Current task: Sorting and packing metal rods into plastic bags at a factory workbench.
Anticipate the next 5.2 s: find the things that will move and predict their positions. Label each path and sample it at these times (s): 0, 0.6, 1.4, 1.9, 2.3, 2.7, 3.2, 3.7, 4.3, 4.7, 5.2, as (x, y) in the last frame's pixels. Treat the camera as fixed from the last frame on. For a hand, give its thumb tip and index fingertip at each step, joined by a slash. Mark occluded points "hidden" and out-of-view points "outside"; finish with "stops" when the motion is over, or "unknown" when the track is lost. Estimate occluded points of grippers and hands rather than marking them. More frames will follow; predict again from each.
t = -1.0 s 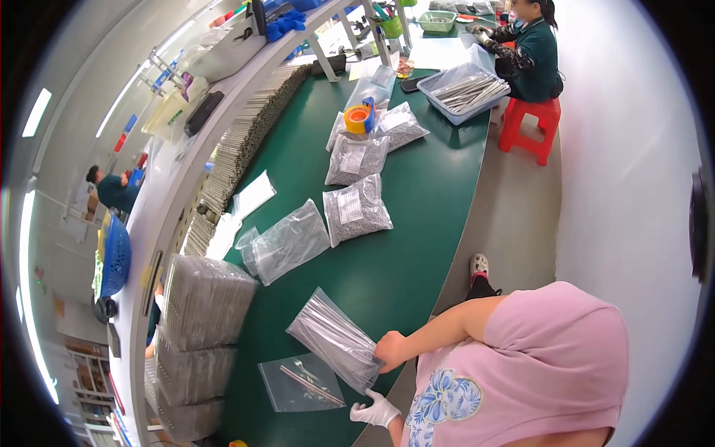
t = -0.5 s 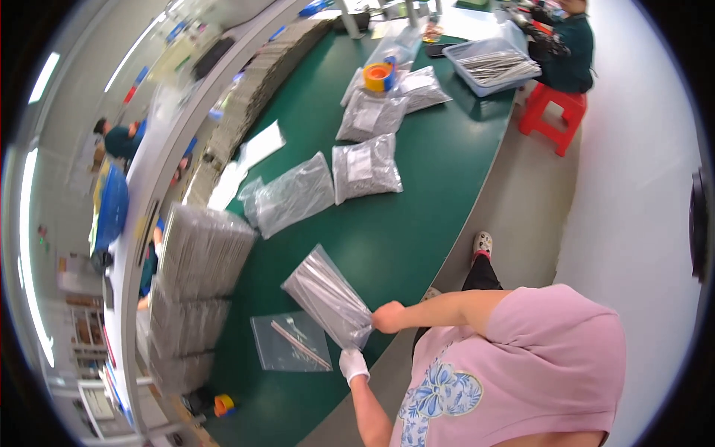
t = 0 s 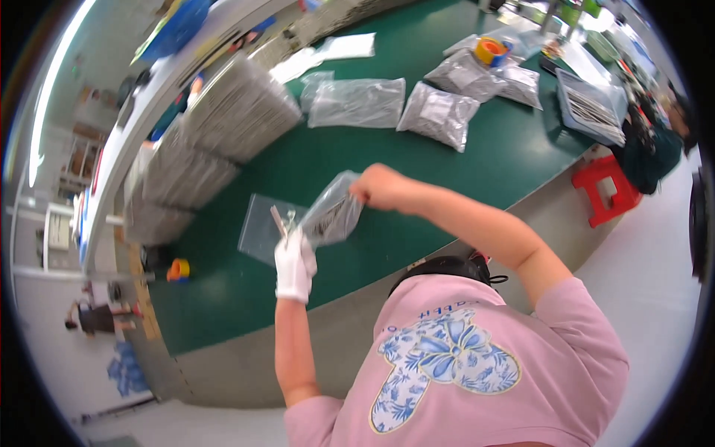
clear plastic bag of metal rods: (332, 212) (378, 239) (356, 215) (349, 214) (346, 212) (341, 191) (336, 196) (348, 223) (355, 208) (349, 218) (343, 224)
left hand: (298, 227)/(299, 245) (366, 248)/(385, 237) (346, 222)/(332, 224) (359, 217)/(326, 208) (347, 213)/(319, 203) (317, 211)/(311, 211) (312, 208)/(302, 215) (336, 239)/(334, 244) (351, 224)/(337, 223) (341, 206)/(320, 195) (332, 212)/(314, 203)
right hand: (355, 198)/(365, 203) (416, 259)/(426, 264) (405, 249)/(412, 253) (414, 253)/(418, 250) (416, 240)/(420, 238) (453, 202)/(458, 205) (453, 204)/(458, 208) (461, 203)/(467, 207) (471, 193)/(476, 196) (460, 199)/(466, 202) (455, 203)/(461, 207)

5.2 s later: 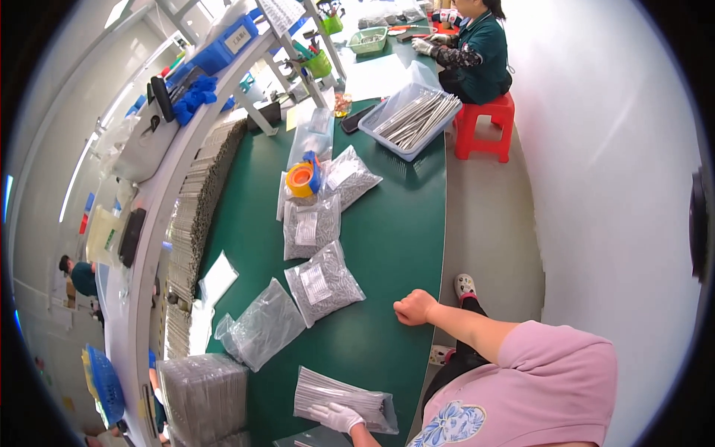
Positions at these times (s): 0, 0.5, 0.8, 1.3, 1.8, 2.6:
clear plastic bag of metal rods: (344, 401) (344, 400) (339, 396) (330, 404) (333, 401) (356, 391)
left hand: (328, 402)/(310, 406) (331, 404)/(312, 408) (357, 406)/(338, 414) (354, 410)/(357, 406) (362, 399)/(353, 410) (387, 377)/(390, 382)
right hand: (399, 313)/(406, 310) (400, 311)/(406, 308) (397, 313)/(404, 309) (532, 219)/(533, 222) (540, 223)/(541, 225) (443, 225)/(440, 227)

